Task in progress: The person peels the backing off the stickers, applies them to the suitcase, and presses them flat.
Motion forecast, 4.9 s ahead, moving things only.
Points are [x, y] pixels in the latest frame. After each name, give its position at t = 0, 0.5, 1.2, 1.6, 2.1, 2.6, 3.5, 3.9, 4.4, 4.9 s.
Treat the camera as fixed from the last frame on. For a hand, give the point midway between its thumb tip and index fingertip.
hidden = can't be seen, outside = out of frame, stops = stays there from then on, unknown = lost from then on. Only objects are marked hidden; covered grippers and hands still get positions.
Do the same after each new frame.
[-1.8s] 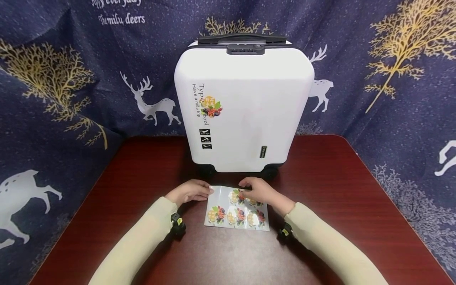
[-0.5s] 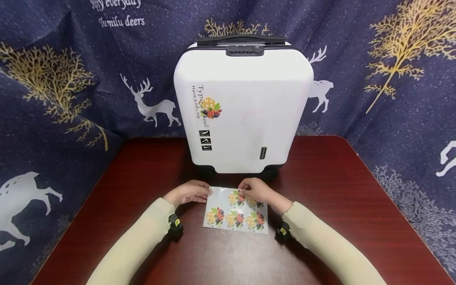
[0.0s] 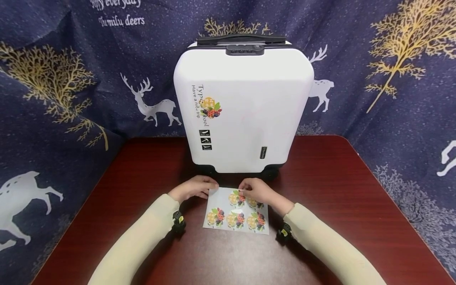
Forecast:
left hand: [217, 187] [225, 187] [227, 192] stops

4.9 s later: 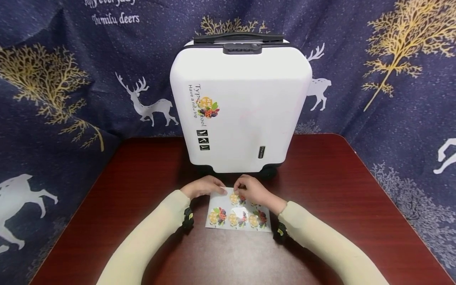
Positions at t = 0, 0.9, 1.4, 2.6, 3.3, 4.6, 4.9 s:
right hand: [234, 192] [235, 193] [235, 192] [240, 192] [243, 192] stops

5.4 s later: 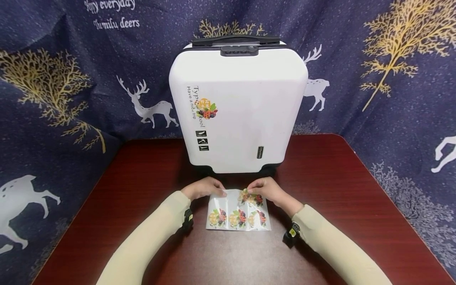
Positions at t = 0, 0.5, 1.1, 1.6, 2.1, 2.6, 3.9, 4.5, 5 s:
colorful fruit sticker: [245, 196] [245, 194] [246, 181] [246, 171] [247, 161] [246, 154] [248, 137] [246, 127] [246, 119]
right hand: [247, 191] [249, 189] [252, 179] [253, 170] [255, 161] [254, 154] [256, 136] [256, 126] [255, 120]

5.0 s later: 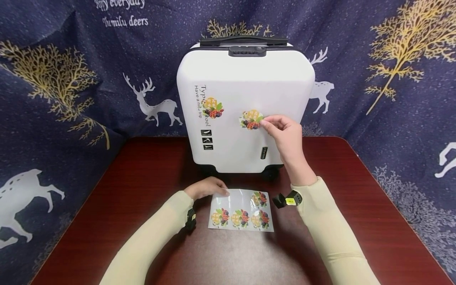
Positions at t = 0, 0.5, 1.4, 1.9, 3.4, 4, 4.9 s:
colorful fruit sticker: [252, 120] [250, 114] [248, 110] stops
right hand: [261, 121] [260, 116] [258, 109] stops

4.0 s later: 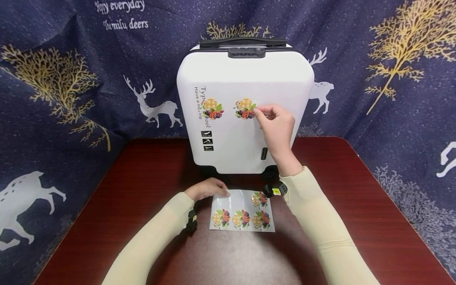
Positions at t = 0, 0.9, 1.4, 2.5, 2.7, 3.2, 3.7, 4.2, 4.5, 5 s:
right hand: [255, 108] [256, 108] [256, 108] [256, 126] [255, 131] [255, 144] [256, 161] [257, 174] [257, 180] [258, 188]

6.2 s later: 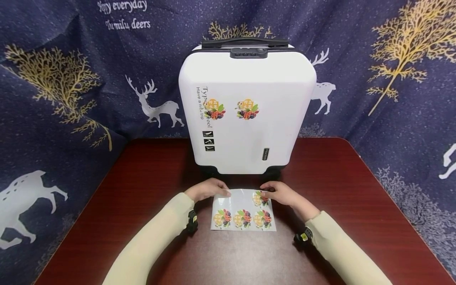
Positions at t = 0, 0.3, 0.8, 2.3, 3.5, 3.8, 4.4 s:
left hand: [228, 196] [228, 196] [231, 198] [249, 193] stops

